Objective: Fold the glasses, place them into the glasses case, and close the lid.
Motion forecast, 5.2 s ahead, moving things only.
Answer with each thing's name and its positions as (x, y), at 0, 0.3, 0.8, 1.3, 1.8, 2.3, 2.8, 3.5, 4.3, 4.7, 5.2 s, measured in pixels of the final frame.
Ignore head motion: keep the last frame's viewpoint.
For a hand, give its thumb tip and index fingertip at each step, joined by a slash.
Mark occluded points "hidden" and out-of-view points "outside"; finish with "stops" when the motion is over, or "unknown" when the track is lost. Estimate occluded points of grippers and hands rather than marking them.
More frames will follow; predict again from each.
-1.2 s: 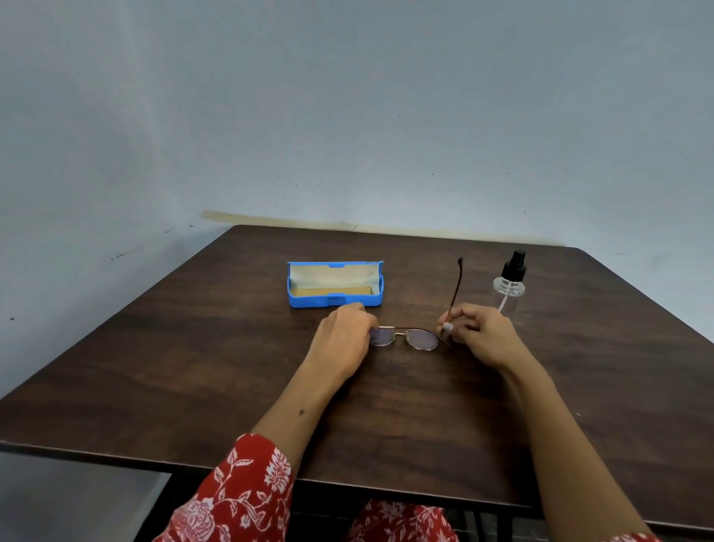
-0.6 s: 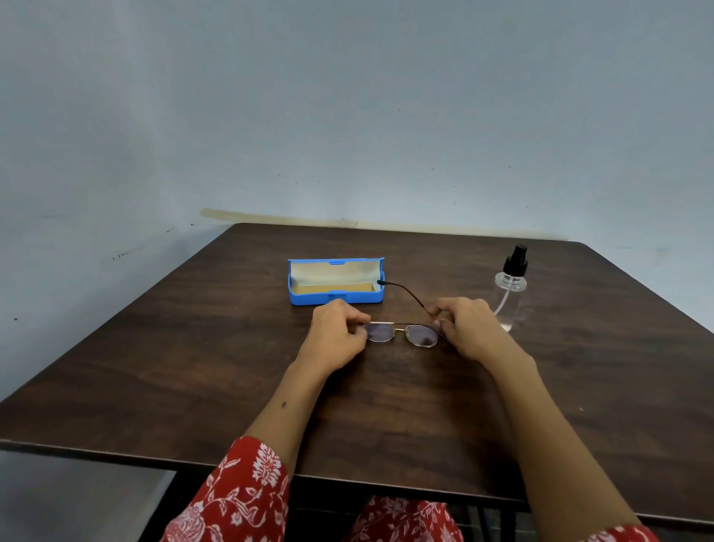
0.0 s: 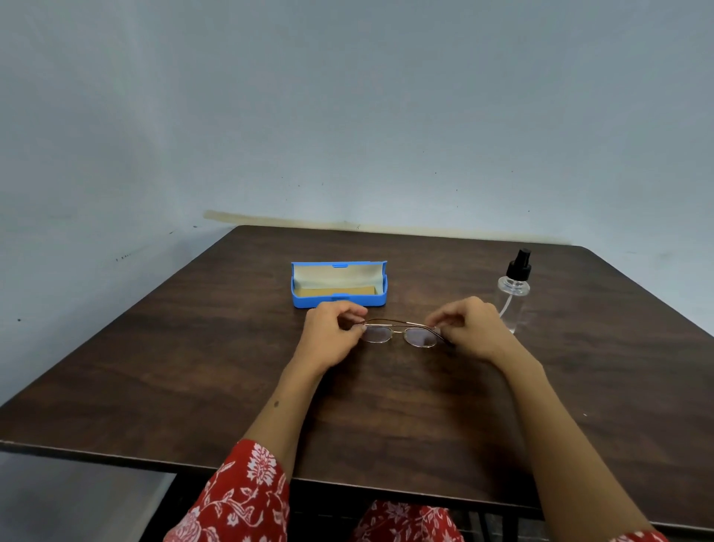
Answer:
wire-frame glasses: (398, 333) (389, 308) (349, 291) (340, 283) (339, 286) (339, 290) (339, 290) (339, 290) hidden hidden hidden
blue glasses case: (339, 286) (339, 286) (339, 286) (339, 286) (339, 286) (339, 286) (343, 284) (407, 302) (401, 303) stops
left hand: (363, 324)/(366, 309) (345, 302)/(346, 300) (309, 297)/(311, 296) (303, 286)/(299, 280) (300, 283)/(300, 278) (309, 285)/(302, 278) (298, 246)/(286, 260) (375, 263)/(350, 261) (381, 289)/(362, 279) (379, 288)/(360, 275) (374, 281)/(357, 270)
right hand: (450, 328)/(427, 325) (435, 299)/(428, 297) (394, 298)/(388, 292) (377, 285)/(376, 279) (376, 286)/(376, 280) (397, 273)/(405, 264) (374, 253)/(387, 253) (447, 270)/(457, 282) (426, 298)/(442, 282) (428, 288)/(450, 262) (489, 299)/(539, 289)

